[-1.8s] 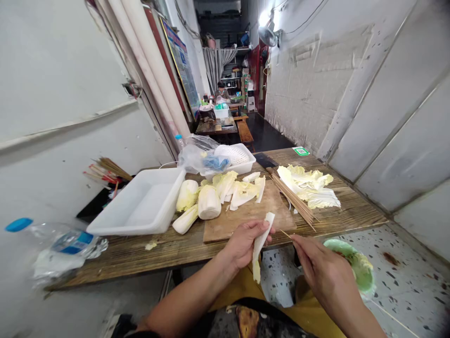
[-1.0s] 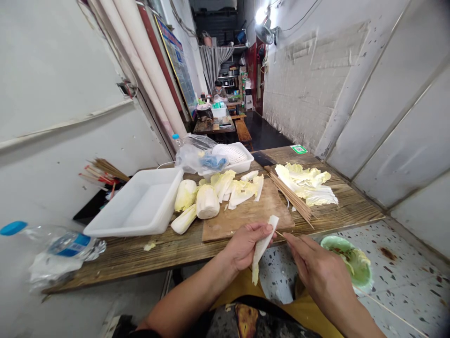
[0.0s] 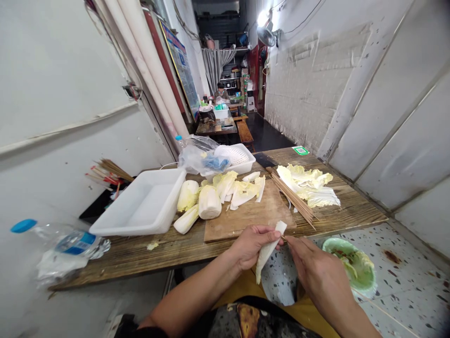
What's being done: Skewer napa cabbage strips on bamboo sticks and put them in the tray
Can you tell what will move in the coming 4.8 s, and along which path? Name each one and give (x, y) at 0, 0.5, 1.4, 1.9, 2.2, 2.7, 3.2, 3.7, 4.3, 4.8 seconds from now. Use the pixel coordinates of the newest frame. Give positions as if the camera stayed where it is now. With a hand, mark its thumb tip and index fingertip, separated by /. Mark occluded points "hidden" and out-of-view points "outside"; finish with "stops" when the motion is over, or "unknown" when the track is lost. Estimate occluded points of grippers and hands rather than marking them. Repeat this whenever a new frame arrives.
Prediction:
bamboo skewer: (284, 238) (289, 236) (290, 224) (293, 226) (290, 223) (285, 225) (287, 226) (288, 227) stops
napa cabbage strip: (268, 250) (258, 237) (285, 234) (286, 234) (286, 231) (286, 245) (292, 245) (294, 246) (294, 252) (289, 249)
napa cabbage strip: (241, 193) (241, 193) (241, 193) (247, 193) (253, 193) (245, 211) (236, 213) (238, 213) (245, 211) (242, 210)
left hand: (283, 234)/(281, 238) (270, 220)/(267, 225) (237, 207)/(241, 202) unknown
right hand: (294, 247)/(282, 240) (312, 254)/(301, 245) (304, 237)/(297, 233) (305, 236)/(297, 233) (305, 238)/(298, 232) (309, 247)/(301, 241) (313, 252)/(305, 243) (315, 254)/(306, 243) (314, 256)/(305, 246) (311, 250)/(312, 230)

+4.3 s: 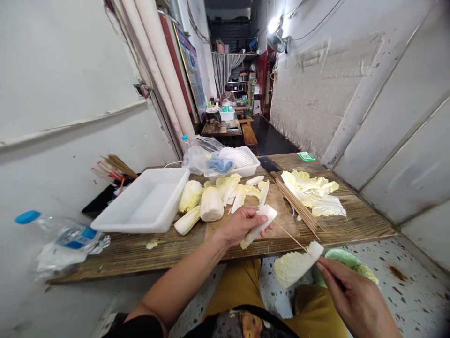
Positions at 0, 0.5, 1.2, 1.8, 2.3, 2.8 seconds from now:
bamboo skewer: (295, 240) (295, 240) (293, 254) hidden hidden (294, 255)
napa cabbage strip: (298, 265) (294, 261) (310, 311) (312, 318) (311, 319) (310, 322)
napa cabbage strip: (259, 225) (258, 225) (276, 244) (277, 247) (276, 247) (278, 250)
left hand: (268, 218)/(269, 225) (268, 215)/(269, 224) (285, 244)/(288, 256) (286, 244)/(291, 255) (285, 244)/(291, 256) (288, 248)/(293, 261)
right hand: (321, 271)/(310, 259) (318, 264)/(319, 242) (308, 265)/(287, 246) (311, 262)/(288, 246) (310, 262)/(288, 248) (304, 260)/(293, 267)

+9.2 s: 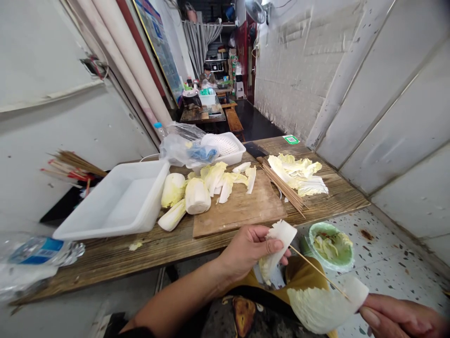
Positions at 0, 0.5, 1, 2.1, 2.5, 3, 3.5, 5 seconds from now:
bamboo skewer: hidden hidden hidden (312, 208) (305, 215) (295, 217) (282, 218) (287, 218)
napa cabbage strip: hidden hidden hidden (306, 230) (299, 235) (292, 238) (281, 240) (287, 240)
napa cabbage strip: (276, 249) (280, 260) (282, 265) (306, 221) (298, 226) (292, 228) (281, 228) (287, 229)
napa cabbage strip: (226, 189) (226, 189) (226, 189) (226, 189) (226, 189) (230, 178) (231, 178) (245, 201)
left hand: (285, 244)/(288, 247) (292, 262)/(289, 267) (297, 270)/(298, 276) (234, 199)/(233, 196) (225, 199)/(227, 195) (221, 175)/(222, 172) (231, 179)/(231, 185) (253, 191)/(251, 192)

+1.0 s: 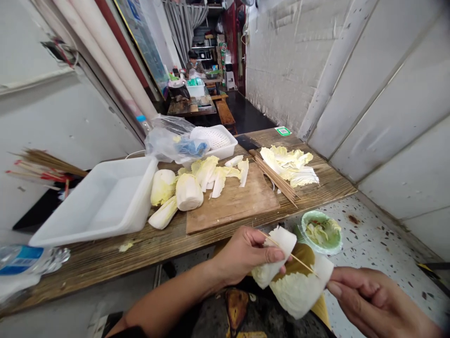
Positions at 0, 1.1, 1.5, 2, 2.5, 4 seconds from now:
bamboo skewer: hidden (304, 198) (297, 205) (287, 207) (275, 209) (280, 209)
napa cabbage strip: hidden (298, 219) (291, 225) (285, 228) (274, 230) (280, 230)
napa cabbage strip: (274, 255) (298, 211) (291, 216) (285, 218) (274, 219) (280, 220)
napa cabbage strip: (219, 183) (219, 183) (219, 183) (221, 172) (221, 171) (238, 195)
left hand: (289, 259)/(290, 264) (227, 193)/(226, 190) (218, 194)/(221, 190) (211, 169)/(213, 166) (222, 173)/(223, 179) (246, 184)/(244, 186)

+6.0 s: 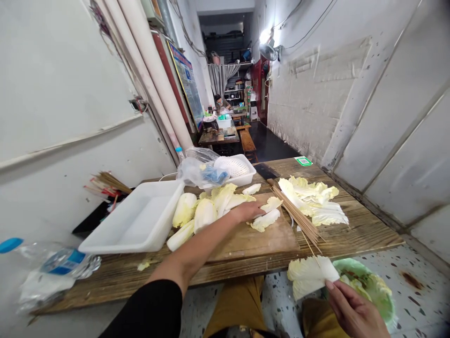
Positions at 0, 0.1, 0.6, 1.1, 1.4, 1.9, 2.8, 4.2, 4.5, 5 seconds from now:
bamboo skewer: (313, 254) (314, 256) (313, 263) (324, 259) (307, 265) (302, 274) (302, 274) (310, 282) stops
napa cabbage strip: (311, 284) (312, 285) (311, 289) (322, 283) (312, 302) (312, 318) (314, 317) (321, 329) (320, 333) (322, 332)
napa cabbage strip: (311, 269) (311, 270) (308, 275) (321, 269) (310, 282) (309, 295) (310, 294) (313, 303) (315, 304) (317, 304)
napa cabbage strip: (271, 204) (271, 204) (268, 206) (272, 204) (271, 262) (264, 265) (265, 259) (267, 266) stops
right hand: (325, 281)/(325, 292) (325, 284)/(325, 296) (323, 290)/(328, 308) (334, 293)/(335, 300) (328, 301)/(339, 326) (328, 318)/outside (327, 317)/outside outside (336, 336)/(330, 337) outside

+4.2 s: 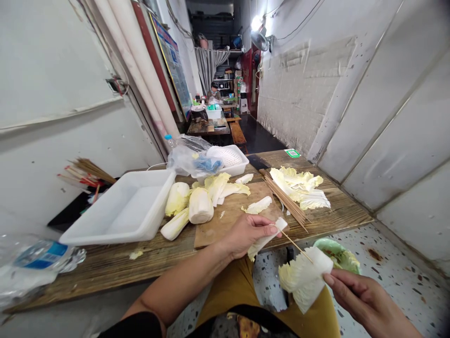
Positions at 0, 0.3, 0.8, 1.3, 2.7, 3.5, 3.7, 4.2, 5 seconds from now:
bamboo skewer: (301, 252) (303, 252) (302, 250) (303, 251) (304, 253) (307, 247) (309, 248) (310, 253) (310, 253)
napa cabbage strip: (310, 285) (310, 288) (311, 288) (310, 288) (311, 289) (315, 286) (316, 287) (322, 294) (322, 296)
napa cabbage strip: (304, 268) (305, 268) (307, 268) (307, 267) (307, 269) (309, 266) (310, 265) (316, 274) (316, 274)
napa cabbage strip: (266, 238) (267, 239) (264, 240) (265, 239) (268, 239) (277, 249) (275, 251) (275, 243) (272, 241)
left hand: (281, 227)/(278, 230) (281, 225)/(277, 228) (281, 224)/(277, 228) (282, 224)/(279, 228) (288, 231)/(283, 235) (293, 238)/(292, 243) (293, 239)/(289, 242) (290, 230)/(286, 233) (290, 232)/(284, 236)
right hand: (322, 290)/(321, 296) (323, 287)/(317, 291) (323, 290)/(319, 294) (323, 288)/(325, 301) (323, 290)/(327, 305) (326, 286)/(323, 292) (331, 280)/(333, 296) (335, 284)/(338, 307) (336, 282)/(343, 309)

